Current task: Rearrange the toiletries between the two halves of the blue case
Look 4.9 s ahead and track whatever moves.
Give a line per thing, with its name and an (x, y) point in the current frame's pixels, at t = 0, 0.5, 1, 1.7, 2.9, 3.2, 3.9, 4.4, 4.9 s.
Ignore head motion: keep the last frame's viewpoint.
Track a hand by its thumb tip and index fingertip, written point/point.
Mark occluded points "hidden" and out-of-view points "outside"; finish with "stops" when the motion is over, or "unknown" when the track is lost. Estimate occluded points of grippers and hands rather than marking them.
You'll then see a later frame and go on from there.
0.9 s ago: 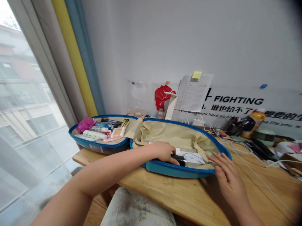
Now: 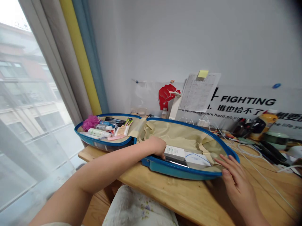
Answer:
pack of cotton swabs: (121, 131) (121, 131) (121, 133) (165, 129) (198, 160) stops
small clear bottle with white cap: hidden hidden hidden hidden hidden hidden hidden (103, 126) (148, 114)
left hand: (164, 161)/(161, 154) (132, 118)/(132, 121) (131, 133)/(121, 126) (164, 139)/(161, 122) (200, 155)/(196, 144) (154, 125)/(159, 124) (104, 130)/(108, 125) (105, 129)/(107, 125) (145, 118)/(147, 112)

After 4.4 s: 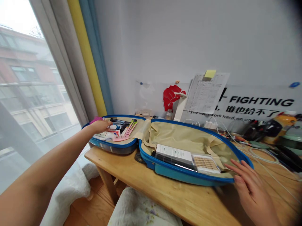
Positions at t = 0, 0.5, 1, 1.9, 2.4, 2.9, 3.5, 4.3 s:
small clear bottle with white cap: (109, 127) (154, 116) (174, 141) (172, 144) (169, 144) stops
white cylindrical bottle: (107, 134) (107, 134) (107, 134) (107, 134) (107, 134) (108, 133) (97, 129) (167, 128)
left hand: (111, 130)/(112, 126) (150, 119)/(152, 113) (170, 143)/(173, 140) (170, 141)/(172, 138) (113, 131)/(120, 129) (107, 135)/(112, 131) (92, 128)/(95, 125) (158, 127)/(161, 122)

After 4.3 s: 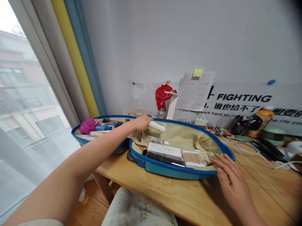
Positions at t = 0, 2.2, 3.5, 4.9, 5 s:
white cylindrical bottle: (157, 126) hidden (157, 137) stops
pink and green slim packet: (121, 128) (121, 128) (122, 127) (161, 144) (162, 145)

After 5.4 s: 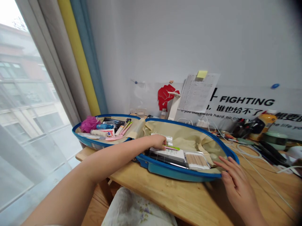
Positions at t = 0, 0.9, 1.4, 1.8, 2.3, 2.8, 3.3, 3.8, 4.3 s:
pink and green slim packet: (126, 127) (126, 127) (126, 127) (142, 129) (165, 131) (170, 152) (170, 151) (171, 152) (165, 150)
left hand: (163, 151)/(165, 145) (157, 127)/(156, 126) (129, 128)/(127, 126) unknown

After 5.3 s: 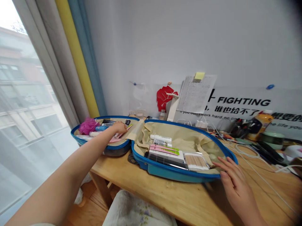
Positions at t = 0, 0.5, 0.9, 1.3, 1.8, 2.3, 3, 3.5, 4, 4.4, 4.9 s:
pink and green slim packet: (125, 128) (135, 117) (172, 156) (172, 157) (166, 154) stops
small white and peach box: (119, 132) (119, 132) (119, 132) (119, 132) (119, 132) (126, 125) (135, 117) (160, 130) (160, 134) (157, 133) (157, 133)
left hand: (127, 130)/(125, 127) (136, 122)/(135, 120) (166, 158)/(166, 151) (167, 158)/(167, 152) (165, 146)/(163, 142) unknown

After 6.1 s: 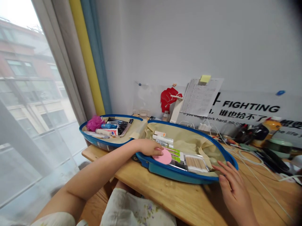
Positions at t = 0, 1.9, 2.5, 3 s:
small blue bottle: (109, 126) (129, 112) (195, 149) (196, 151)
left hand: (162, 156)/(163, 151) (128, 117)/(127, 115) (191, 149)/(186, 146) (192, 151)/(187, 151)

